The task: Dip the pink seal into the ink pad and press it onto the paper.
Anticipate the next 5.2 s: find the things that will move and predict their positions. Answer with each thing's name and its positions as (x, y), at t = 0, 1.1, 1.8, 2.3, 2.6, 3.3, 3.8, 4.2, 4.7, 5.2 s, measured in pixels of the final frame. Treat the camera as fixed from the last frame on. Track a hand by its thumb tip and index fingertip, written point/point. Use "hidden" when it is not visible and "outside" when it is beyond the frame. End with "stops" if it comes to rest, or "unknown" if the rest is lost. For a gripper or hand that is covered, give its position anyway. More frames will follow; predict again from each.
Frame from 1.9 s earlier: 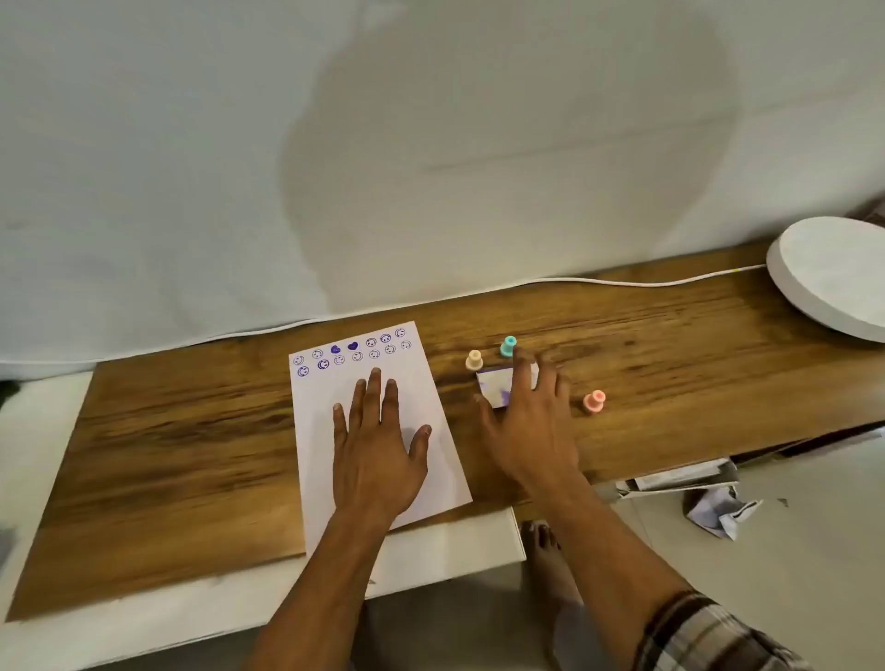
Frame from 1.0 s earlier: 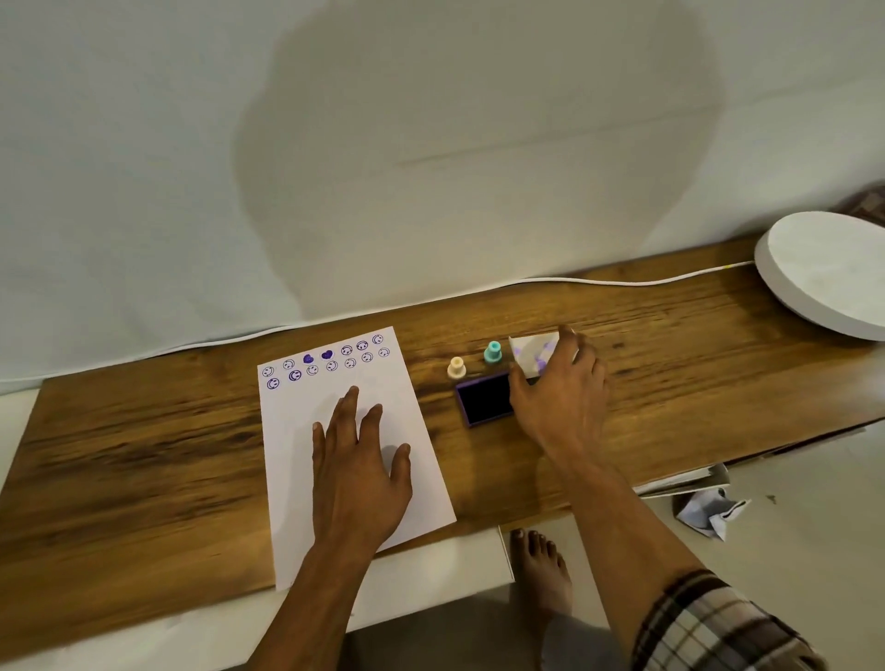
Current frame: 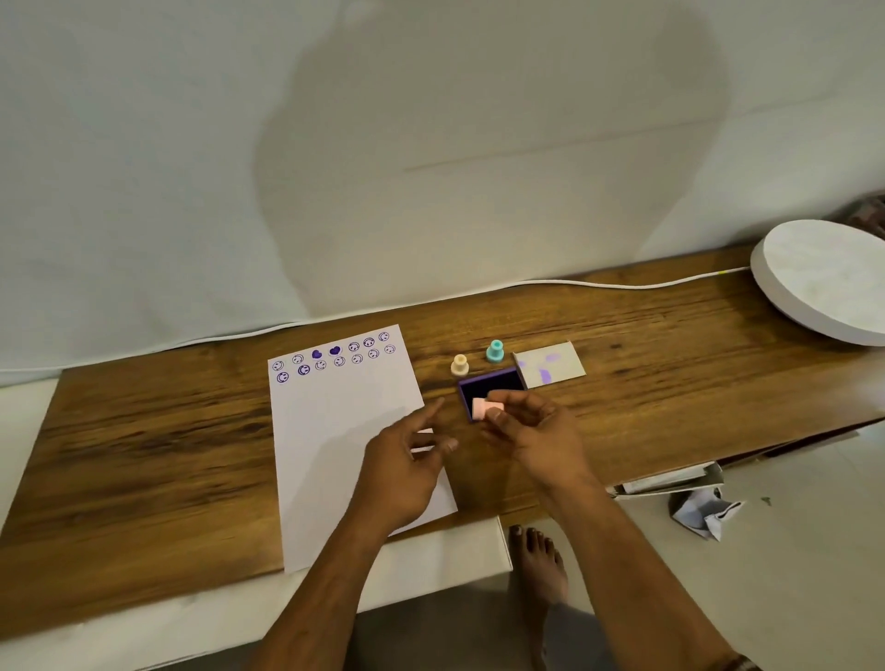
pink seal stamp: (488, 410) (431, 408) (477, 383) (471, 393) (472, 393) (349, 368) (283, 383) (275, 384) (273, 390) (304, 368)
small pink seal cap: (476, 410) (413, 421) (369, 422) (348, 422) (342, 423) (330, 427) (269, 429) (265, 429) stops
left hand: (454, 442)/(449, 402) (406, 418)/(417, 417) (373, 431)/(362, 415) (354, 432)/(342, 415) (346, 435)/(335, 422) (337, 433)/(328, 417) (276, 430)/(269, 422) stops
right hand: (488, 416)/(491, 396) (436, 418)/(433, 392) (479, 390)/(483, 370) (474, 411)/(478, 385) (476, 410)/(477, 381) (348, 373)/(351, 351) (282, 381)/(283, 368) (278, 382)/(275, 367) (288, 388)/(277, 378) (288, 383)/(280, 382)

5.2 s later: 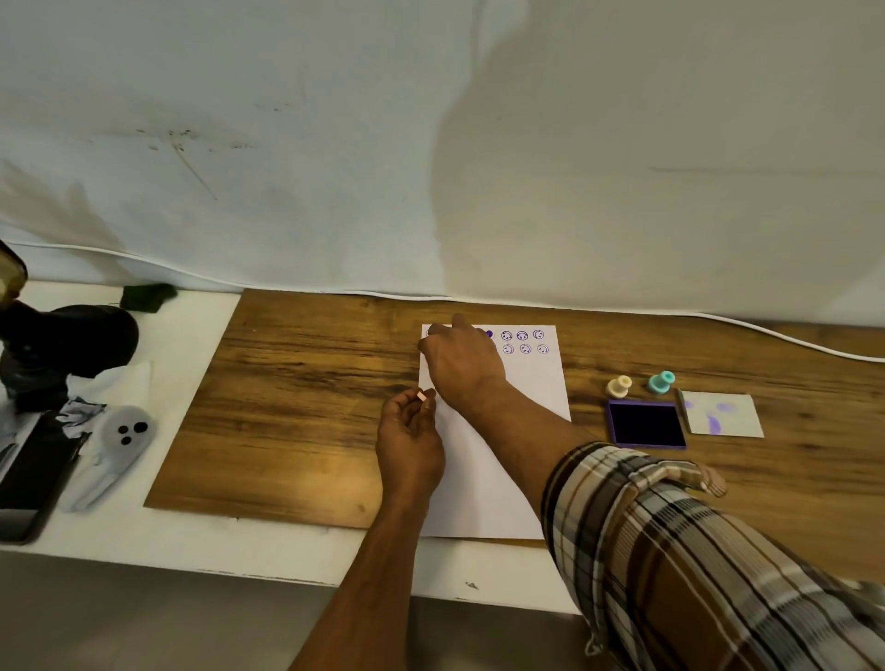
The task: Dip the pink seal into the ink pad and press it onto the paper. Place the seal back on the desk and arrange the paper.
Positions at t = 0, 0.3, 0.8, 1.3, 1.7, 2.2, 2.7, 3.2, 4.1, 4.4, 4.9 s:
pink seal stamp: (474, 348) (511, 340) (553, 416) (549, 420) (551, 423) (583, 374) (593, 354) stops
small pink seal cap: (420, 396) (422, 391) (509, 410) (529, 417) (536, 421) (570, 372) (588, 360) stops
ink-stained white ink pad cover: (720, 414) (720, 414) (720, 414) (720, 414) (720, 414) (720, 414) (720, 414) (721, 411) (666, 423) (668, 423) (681, 425)
left hand: (427, 398)/(420, 390) (430, 395)/(423, 387) (510, 422)/(505, 399) (530, 425)/(526, 406) (539, 429)/(533, 411) (537, 436)/(523, 403) (519, 457)/(506, 418) stops
right hand: (443, 357)/(433, 352) (507, 342)/(511, 332) (556, 427)/(563, 402) (551, 432)/(560, 403) (556, 433)/(560, 409) (591, 373)/(596, 358) (592, 351)/(601, 326) (689, 402)/(759, 393) (612, 413)/(692, 401) stops

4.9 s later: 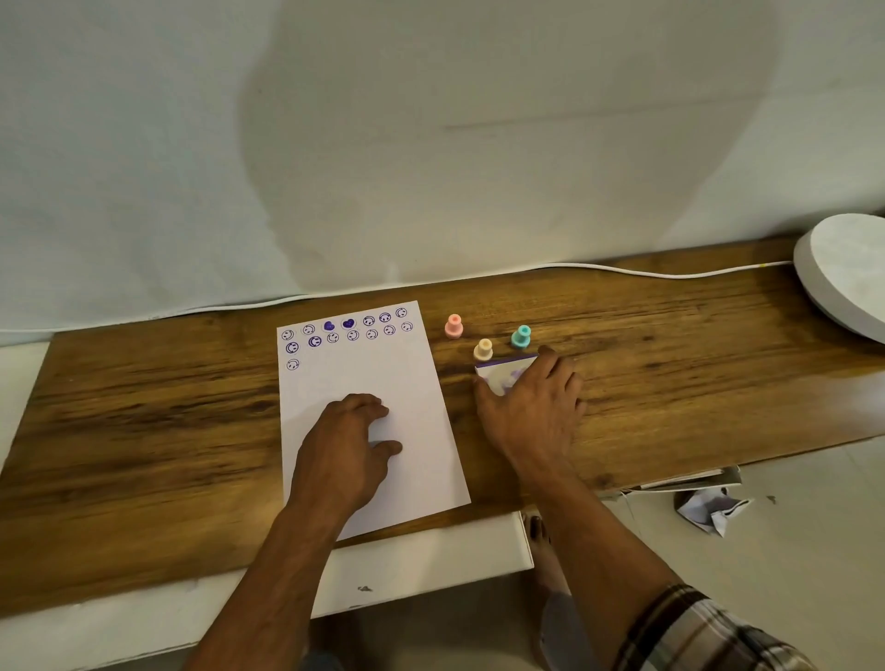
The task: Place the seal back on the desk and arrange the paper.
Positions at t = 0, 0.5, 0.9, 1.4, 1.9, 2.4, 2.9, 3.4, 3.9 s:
ink-stained white ink pad cover: (510, 379) (488, 383) stops
white paper with purple stamps: (368, 414) (368, 414) (375, 408) (359, 365) (373, 358) (371, 356) (371, 363) (373, 412) (374, 412)
left hand: (395, 440)/(379, 406) (366, 412)/(321, 379) (353, 395)/(294, 386) (301, 384)/(297, 368) (305, 380)/(301, 365) (306, 378)/(300, 363) (305, 379)/(299, 368) (324, 421)/(287, 374) (324, 423)/(309, 390)
right hand: (480, 378)/(548, 351) (395, 439)/(413, 393) (399, 439)/(414, 400) (414, 392)/(444, 358) (449, 368)/(458, 362) (446, 367)/(455, 360) (444, 368)/(452, 361) (431, 418)/(428, 378) (428, 437)/(425, 402)

